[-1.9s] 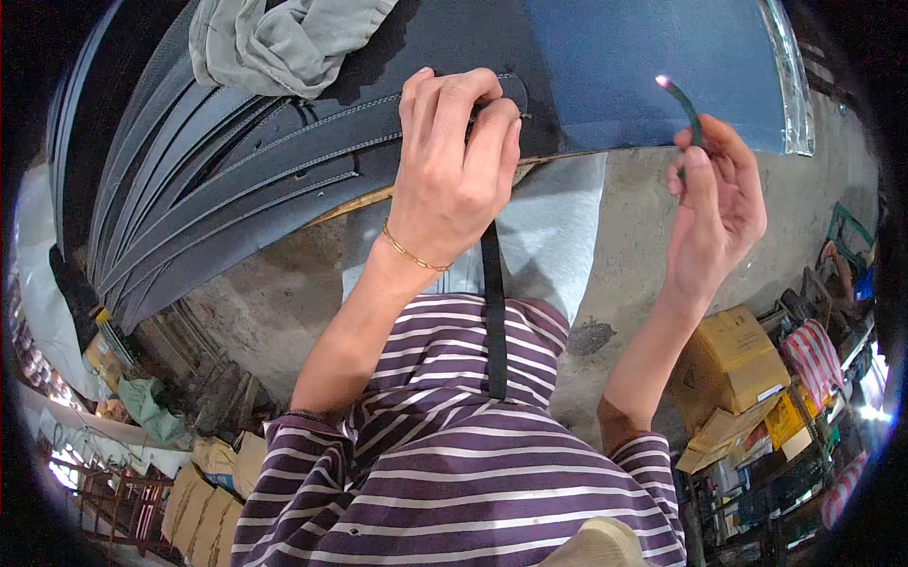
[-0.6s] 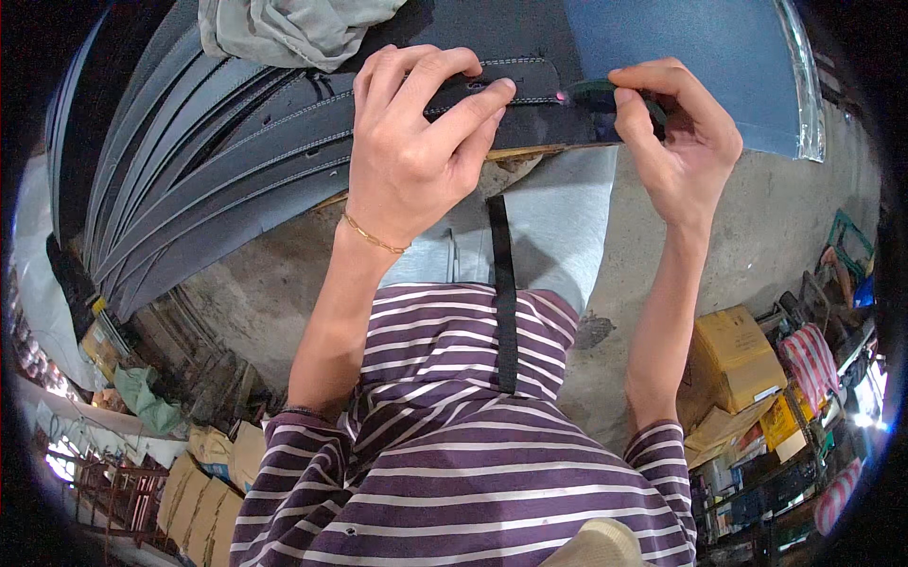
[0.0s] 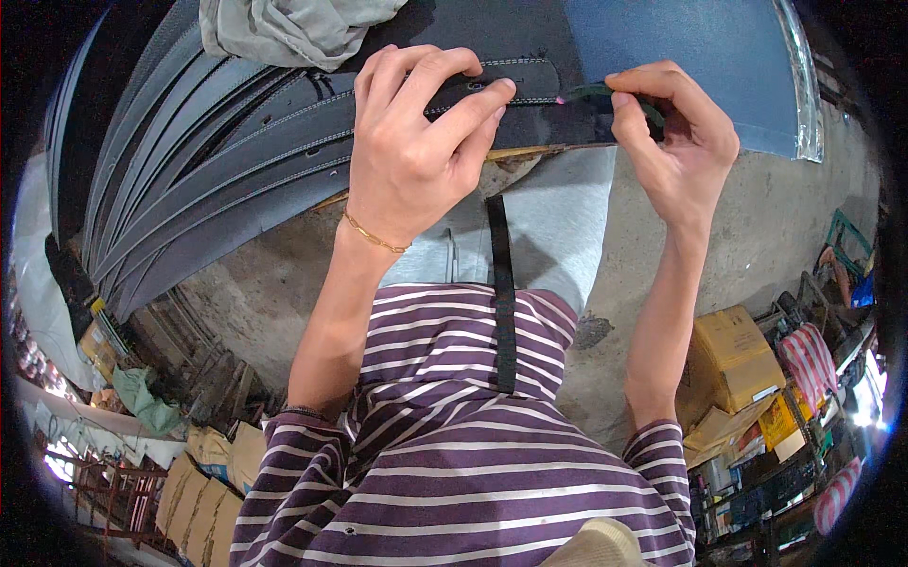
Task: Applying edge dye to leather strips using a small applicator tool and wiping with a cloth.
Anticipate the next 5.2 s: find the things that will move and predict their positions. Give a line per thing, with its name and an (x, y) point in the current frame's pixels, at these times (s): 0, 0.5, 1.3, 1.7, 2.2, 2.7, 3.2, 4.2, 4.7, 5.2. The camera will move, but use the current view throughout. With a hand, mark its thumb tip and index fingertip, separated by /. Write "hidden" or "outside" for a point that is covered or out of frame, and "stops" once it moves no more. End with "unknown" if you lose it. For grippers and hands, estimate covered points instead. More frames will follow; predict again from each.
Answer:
thin green applicator stick with glowing tip: (606, 91) (608, 89) (606, 86) (602, 90) (603, 85) (598, 88) (641, 27) (689, 135) (776, 172) (746, 204)
crumpled grey cloth: (291, 26) (291, 26) (291, 26) (291, 26) (291, 26) (291, 26) outside (475, 14) (490, 17) (756, 71)
right hand: (618, 96)/(611, 79) (619, 95)/(613, 78) (617, 92)/(612, 79) (615, 94)/(609, 79) (616, 89)/(609, 77) (614, 89)/(606, 79) (651, 44)/(646, 25) (683, 157)/(687, 147) (765, 176)/(777, 166) (739, 218)/(743, 215)

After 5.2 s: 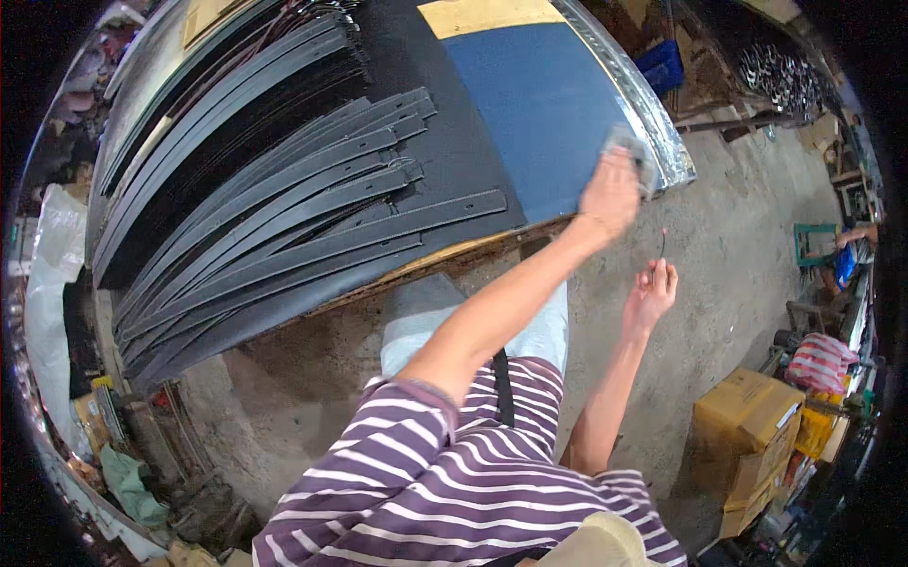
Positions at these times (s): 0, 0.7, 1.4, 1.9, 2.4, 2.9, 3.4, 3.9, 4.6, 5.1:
thin green applicator stick with glowing tip: (663, 251) (644, 232) (623, 249) (625, 244) (627, 251) (628, 244) (630, 244) (628, 235) (616, 190) (633, 180)
crumpled grey cloth: (630, 159) (491, 128) stops
left hand: (629, 185)/(625, 157) (504, 231)/(522, 211) (508, 232)/(521, 211) (517, 224)/(520, 208) (506, 217)/(507, 205) (519, 209)/(510, 207) (507, 224)/(516, 213) (508, 223)/(518, 210) (506, 239)/(513, 221) (506, 228)/(511, 211)
right hand: (661, 261)/(664, 260) (642, 244)/(642, 233) (624, 258)/(622, 248) (626, 252)/(626, 241) (626, 260)/(624, 250) (629, 254)/(627, 245) (630, 254)/(627, 244) (629, 243)/(627, 233) (616, 199)/(616, 183) (636, 188)/(630, 178)

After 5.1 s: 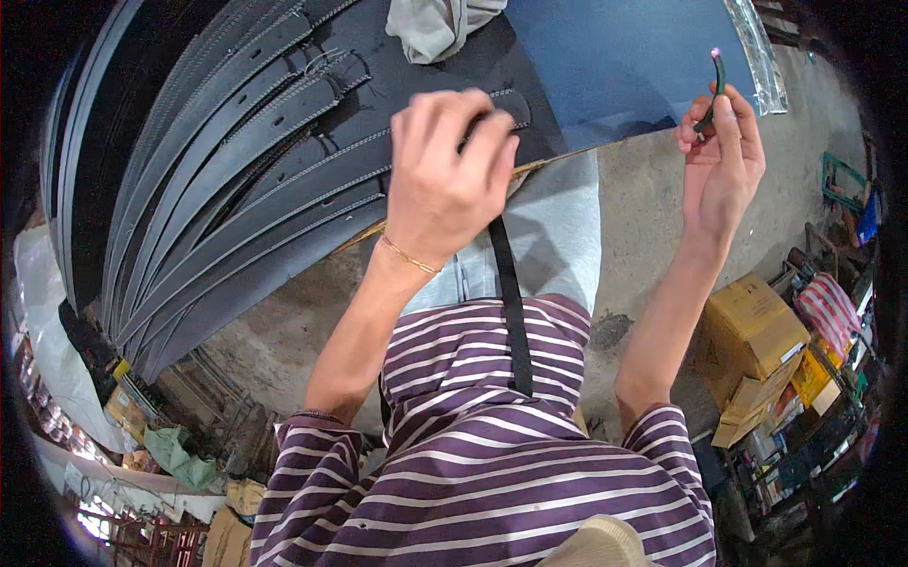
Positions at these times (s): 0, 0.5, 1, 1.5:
thin green applicator stick with glowing tip: (719, 88) (590, 71) (572, 87) (577, 86)
left hand: (505, 145)/(512, 120) (499, 119)/(492, 99) stops
right hand: (725, 105)/(713, 81) (617, 78)/(605, 55) (593, 91)/(586, 76) (598, 89)/(593, 75)

